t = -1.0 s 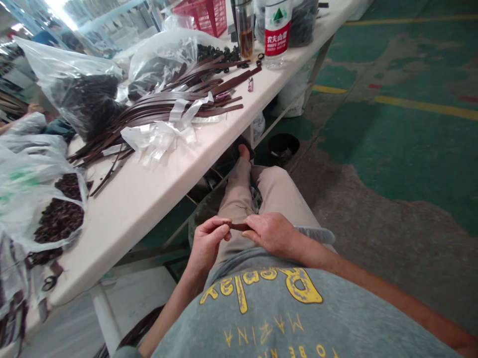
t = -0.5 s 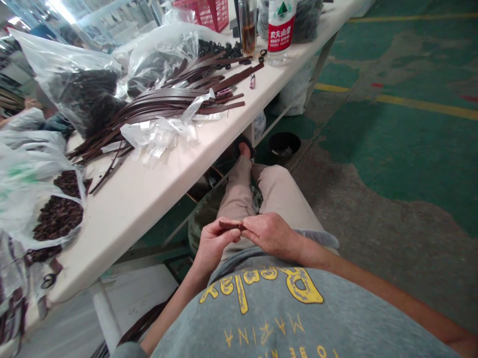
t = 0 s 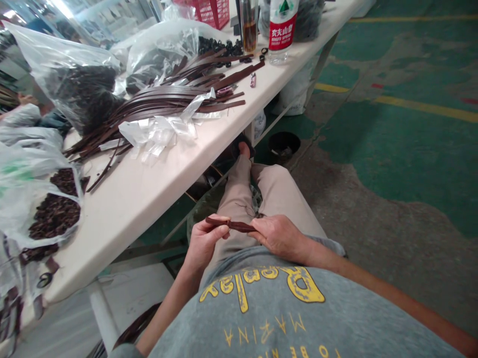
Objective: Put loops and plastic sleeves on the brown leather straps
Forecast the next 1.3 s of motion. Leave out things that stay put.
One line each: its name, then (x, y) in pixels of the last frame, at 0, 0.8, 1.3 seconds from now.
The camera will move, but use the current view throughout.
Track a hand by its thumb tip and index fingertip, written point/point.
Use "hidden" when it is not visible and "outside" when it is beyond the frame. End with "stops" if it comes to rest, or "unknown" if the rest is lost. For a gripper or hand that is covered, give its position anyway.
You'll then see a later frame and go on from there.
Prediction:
brown leather strap with plastic sleeve: (288, 234) (265, 228) (246, 220)
small brown leather loop: (229, 223) (242, 225) (216, 211)
left hand: (231, 228)/(230, 221) (242, 230)/(240, 223) (230, 216)/(233, 213)
right hand: (246, 235)/(254, 233) (242, 232)/(248, 228) (260, 231)/(268, 236)

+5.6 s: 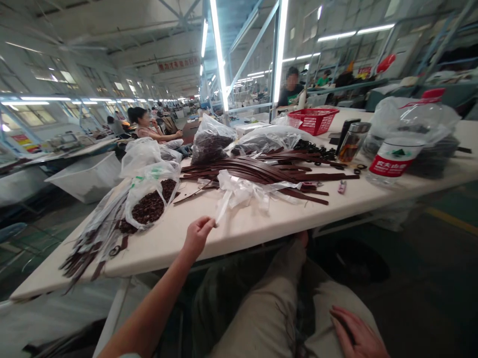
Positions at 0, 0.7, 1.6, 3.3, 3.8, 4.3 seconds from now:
brown leather strap: hidden hidden hidden (289, 170) (256, 206) (272, 243)
clear plastic sleeve: (223, 206) (236, 258) (243, 248) hidden hidden (255, 253)
left hand: (214, 220)/(217, 228) (236, 299)/(241, 302) (258, 291)/(260, 294) unknown
right hand: (334, 322)/(331, 311) (235, 267)/(235, 274) (251, 278)/(252, 285) (277, 169)/(276, 170) (272, 218)/(272, 227) (295, 276)/(296, 262)

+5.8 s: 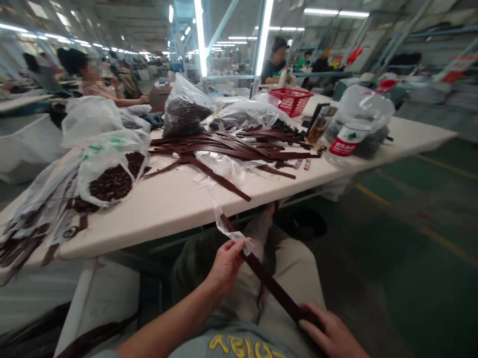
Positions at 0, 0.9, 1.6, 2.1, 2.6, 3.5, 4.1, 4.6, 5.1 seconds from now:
brown leather strap: (275, 288) (280, 314) (263, 290) (258, 291) (254, 289) (261, 294) (266, 299) (269, 298) (294, 311)
clear plastic sleeve: (226, 226) (224, 228) (219, 224) (229, 244) (232, 244) (245, 270) (255, 285) (264, 292) (292, 309)
left hand: (243, 239)/(246, 240) (237, 241)/(238, 243) (238, 255)/(239, 255) (240, 259)/(244, 259) (244, 265)/(248, 263) (240, 263)/(242, 252) (241, 266)/(239, 259) (242, 269)/(240, 257) (238, 268)/(238, 271)

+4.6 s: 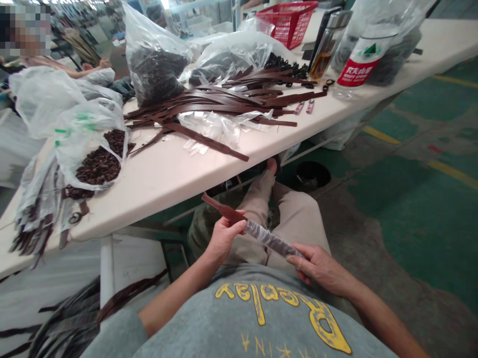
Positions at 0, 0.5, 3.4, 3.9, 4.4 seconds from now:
brown leather strap: (275, 243) (299, 249) hidden hidden (260, 232)
clear plastic sleeve: (270, 239) (297, 248) hidden hidden hidden
small brown leather loop: hidden hidden hidden (81, 175) (125, 158)
left hand: (246, 223)/(244, 213) (242, 223)/(243, 225) (97, 187)/(103, 185) (86, 179)/(92, 178) (124, 162)/(125, 158)
right hand: (286, 257)/(291, 265) (301, 254)/(296, 245) unknown

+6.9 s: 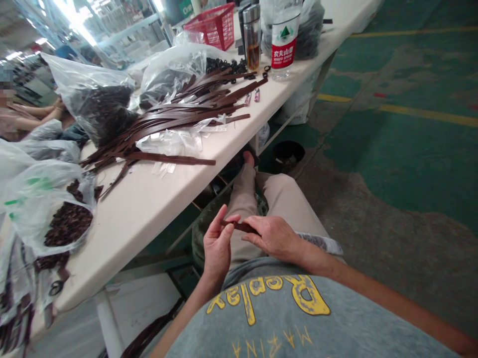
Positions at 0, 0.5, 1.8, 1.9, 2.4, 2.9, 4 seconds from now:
brown leather strap: (296, 238) (279, 238) (234, 167) (261, 148) (270, 177) (288, 197) (276, 226)
clear plastic sleeve: (319, 243) (317, 247) (247, 205) (245, 188) (267, 181) (308, 181) (301, 215)
small brown leather loop: (234, 225) (243, 230) hidden hidden hidden hidden hidden
left hand: (231, 224)/(224, 208) (240, 232)/(231, 211) (277, 215)/(272, 209) (259, 199)/(259, 196) (258, 209)/(262, 215) (244, 249)/(247, 244) (230, 231)/(234, 231)
right hand: (241, 236)/(242, 228) (240, 237)/(242, 234) (221, 183)/(230, 183) (233, 161)/(238, 155) (285, 139)/(258, 156) (350, 137)/(325, 147) (283, 224)/(281, 228)

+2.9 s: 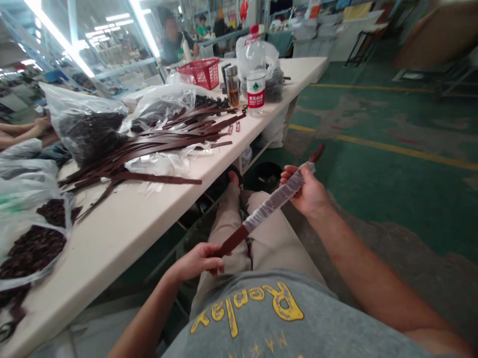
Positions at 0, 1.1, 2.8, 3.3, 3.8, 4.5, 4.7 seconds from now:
brown leather strap: (263, 212) (256, 240) hidden hidden hidden (238, 242) (240, 242)
clear plastic sleeve: (278, 198) (277, 228) hidden hidden hidden (272, 238) (275, 239)
small brown leather loop: hidden hidden hidden (4, 302) (95, 252) (210, 244) (211, 244)
left hand: (226, 263)/(230, 259) (214, 247)/(218, 248) (191, 260)/(192, 258) (18, 299)/(16, 298) (90, 253)/(87, 255) (211, 249)/(208, 242) (213, 251)/(210, 242)
right hand: (303, 164)/(287, 171) (262, 238)/(261, 242) unknown

